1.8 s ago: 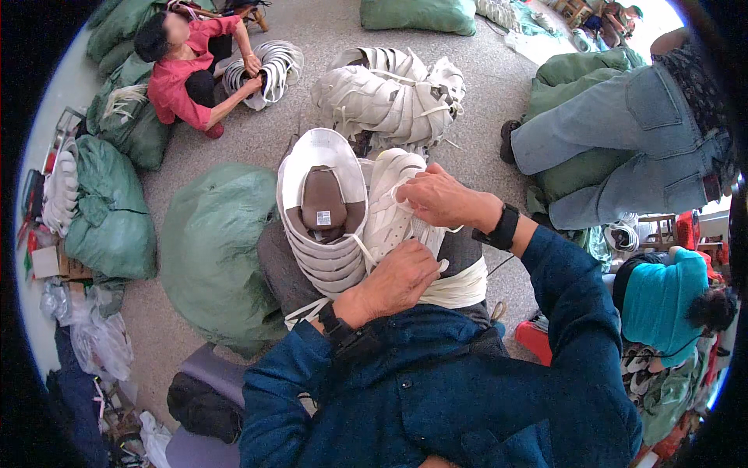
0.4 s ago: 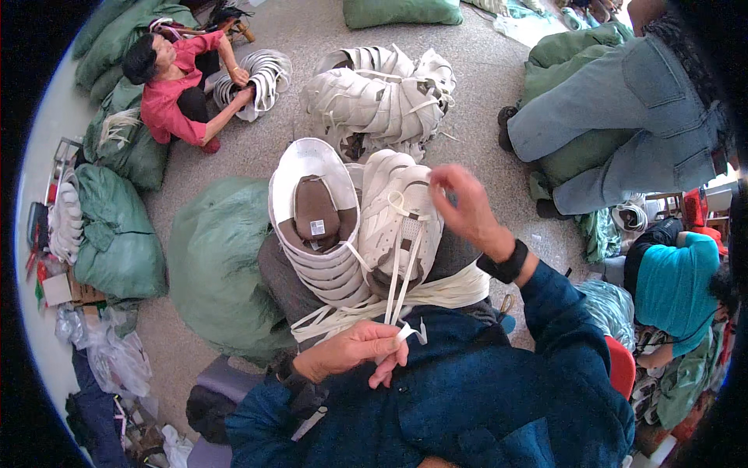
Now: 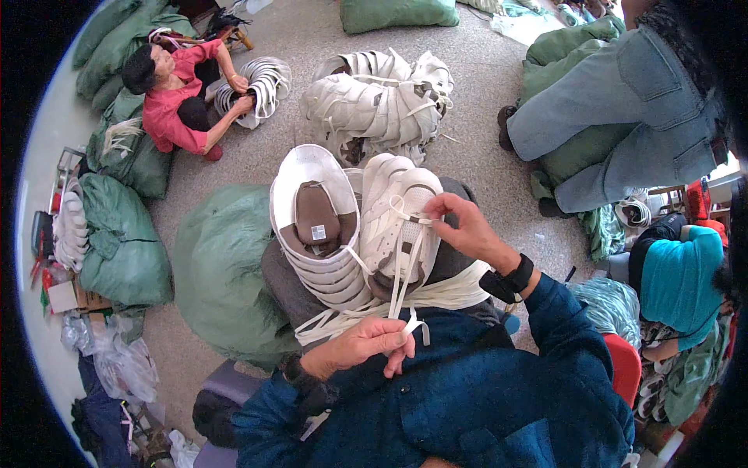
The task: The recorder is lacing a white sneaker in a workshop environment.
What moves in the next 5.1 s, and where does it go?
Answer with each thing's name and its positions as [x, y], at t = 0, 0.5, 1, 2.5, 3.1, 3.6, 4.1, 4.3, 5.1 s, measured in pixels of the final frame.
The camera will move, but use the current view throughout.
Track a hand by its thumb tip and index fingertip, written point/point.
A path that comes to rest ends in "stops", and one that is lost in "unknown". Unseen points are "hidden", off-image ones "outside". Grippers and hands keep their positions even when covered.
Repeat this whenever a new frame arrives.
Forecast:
white flat shoelace: [403, 267] [407, 254] [414, 264] [402, 261] [409, 251] [408, 255] [408, 252] [407, 254] [408, 292]
left hand: [405, 334]/[410, 355] [422, 294]/[412, 292] [431, 300]/[427, 305] [436, 324]/[431, 318] [403, 280]/[399, 274] [389, 268]/[389, 262] [390, 269]/[389, 264] [384, 267]/[385, 265] [376, 344]/[384, 368]
right hand: [435, 224]/[429, 211] [427, 300]/[412, 285] [444, 187]/[446, 173] [407, 212]/[401, 201] [400, 207]/[394, 204] [406, 208]/[401, 204] [420, 214]/[418, 205] [425, 220]/[420, 209] [388, 173]/[400, 167]

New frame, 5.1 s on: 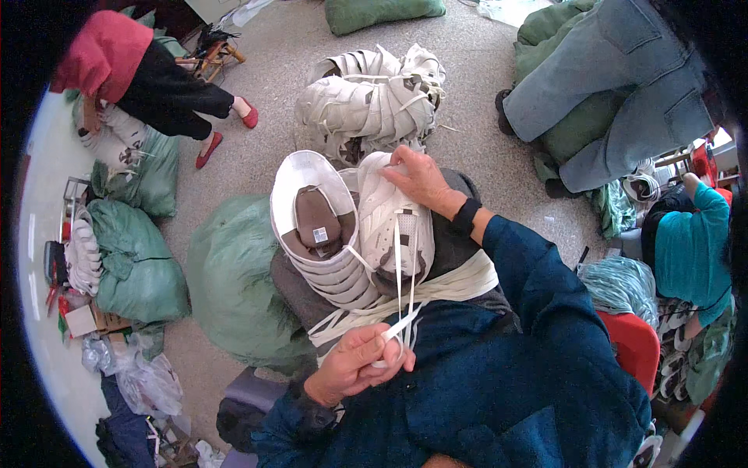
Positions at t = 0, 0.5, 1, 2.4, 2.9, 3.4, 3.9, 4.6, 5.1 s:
white flat shoelace: [406, 287] [410, 281] [400, 303] [414, 286] [400, 234] [402, 254] [409, 293] [384, 230] [382, 236]
left hand: [376, 340]/[387, 364] [395, 370]/[409, 358] [373, 375]/[393, 365] [425, 379]/[437, 371] [399, 244]/[393, 232] [399, 257]/[404, 245] [415, 339]/[416, 352] [334, 303]/[341, 321] [336, 306]/[348, 314]
right hand: [383, 170]/[395, 162] [461, 246]/[456, 244] [455, 248]/[451, 248] [416, 241]/[400, 234] [397, 272]/[391, 272] [416, 292]/[401, 289] [435, 304]/[401, 267] [453, 127]/[447, 123] [453, 134]/[445, 132]

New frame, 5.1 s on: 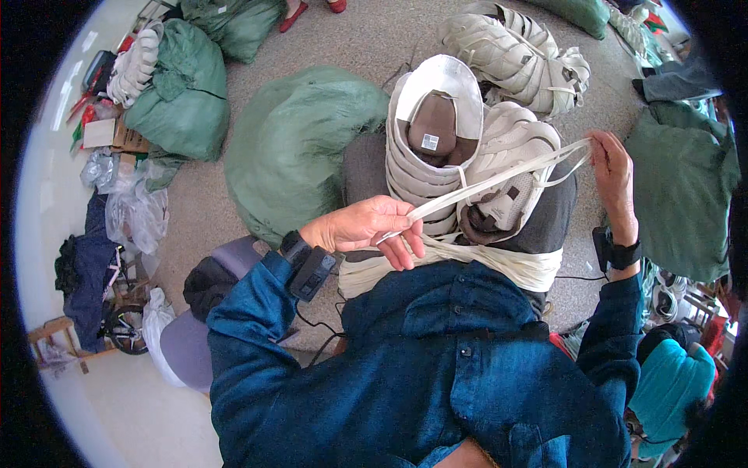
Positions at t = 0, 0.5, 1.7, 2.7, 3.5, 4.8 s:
white flat shoelace: [497, 181] [512, 182] [441, 191] [503, 200] stops
left hand: [414, 220]/[419, 234] [385, 225]/[400, 215] [221, 137]/[228, 112] [503, 175]/[501, 163] [511, 180]/[515, 167] [497, 177]/[496, 167]
right hand: [595, 142]/[589, 135] [610, 165]/[603, 156] [539, 162]/[534, 154] [532, 176]/[530, 169] [528, 193]/[527, 186] [517, 233]/[518, 228]

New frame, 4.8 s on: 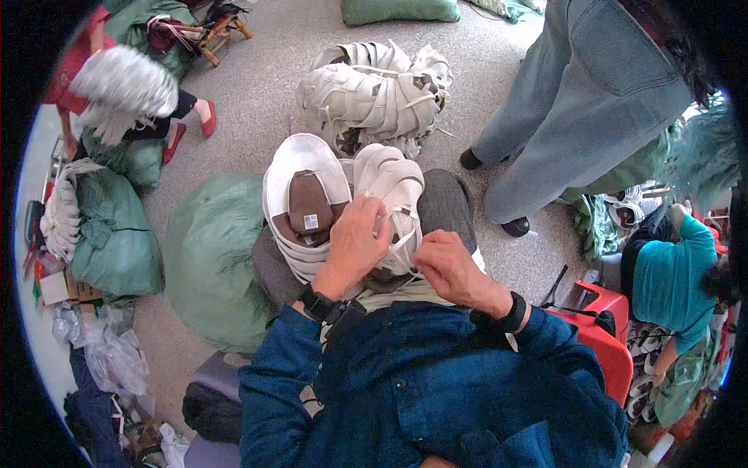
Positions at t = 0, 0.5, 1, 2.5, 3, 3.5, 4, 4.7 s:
white flat shoelace: [401, 242] [407, 246] [398, 222] [434, 233] [392, 216] [394, 210] [394, 209] [380, 206]
left hand: [384, 221]/[379, 213] [401, 233]/[396, 228] [296, 231]/[304, 229] [378, 211]/[377, 212] [384, 214]/[376, 213] [414, 251]/[413, 228] [414, 245]/[409, 224] [395, 230]/[404, 223]
right hand: [423, 263]/[421, 259] [423, 267]/[421, 261] [494, 256]/[491, 268] [728, 222]/[718, 205] [446, 261]/[441, 260] [434, 227]/[432, 224] [427, 227]/[426, 224] [408, 233]/[422, 236]

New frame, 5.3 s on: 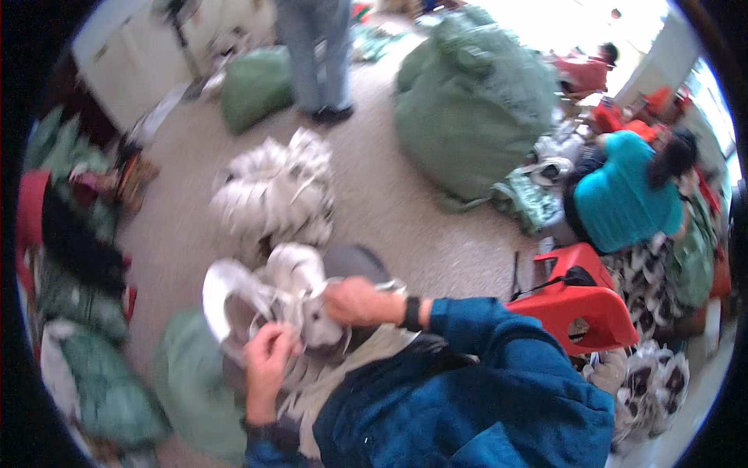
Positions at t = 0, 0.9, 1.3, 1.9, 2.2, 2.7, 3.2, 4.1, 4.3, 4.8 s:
white flat shoelace: [290, 312] [284, 317] [294, 307] [322, 300] [313, 297] [305, 298] [309, 317] [299, 299] [297, 300] [340, 295]
left hand: [294, 333]/[296, 330] [203, 375]/[199, 375] [298, 326]/[293, 316] [322, 307]/[319, 298] [320, 313]/[314, 303] [304, 324]/[305, 319] [312, 389]/[301, 381] [295, 303]/[294, 300] [296, 305]/[294, 305] [307, 305]/[297, 301]
right hand: [332, 306]/[337, 301] [341, 300]/[339, 286] [336, 303]/[332, 294] [344, 310]/[342, 311] [350, 309]/[354, 319] [343, 310]/[345, 299] [339, 303]/[335, 290] [310, 304]/[311, 298] [316, 305]/[315, 299] [458, 272]/[462, 269]

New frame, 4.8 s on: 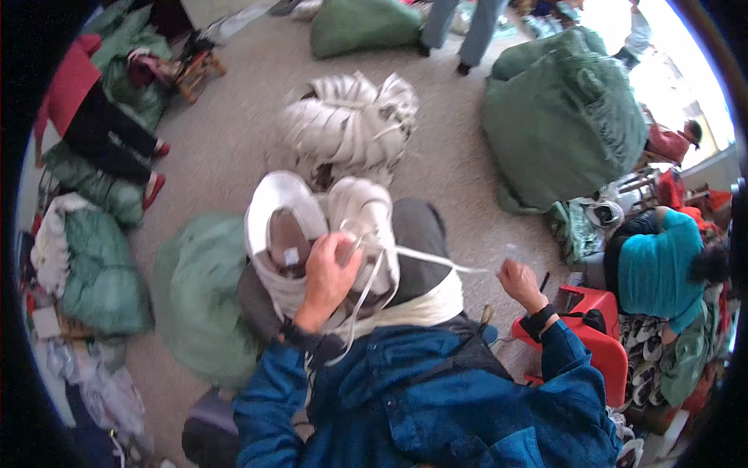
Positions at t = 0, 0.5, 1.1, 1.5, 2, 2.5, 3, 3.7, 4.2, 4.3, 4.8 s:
white flat shoelace: [388, 252] [371, 255] [372, 251] [382, 264] [385, 304] [368, 274] [363, 250] [373, 246] [352, 250] [355, 248] [368, 244]
left hand: [358, 250]/[349, 243] [355, 235]/[352, 229] [361, 252]/[351, 253] [358, 251]/[352, 244] [375, 259]/[374, 250] [343, 234]/[354, 224] [215, 254]/[222, 247] [237, 263]/[243, 260] [343, 257]/[348, 253] [346, 255]/[351, 254] [352, 248]/[352, 251]
right hand: [500, 270]/[505, 269] [395, 260]/[403, 256] [408, 262]/[421, 265] [449, 319]/[461, 322] [401, 344]/[413, 337] [410, 334]/[418, 329] [488, 266]/[477, 278] [577, 224]/[570, 223] [399, 270]/[388, 266] [386, 269]/[373, 262] [420, 264]/[418, 265]

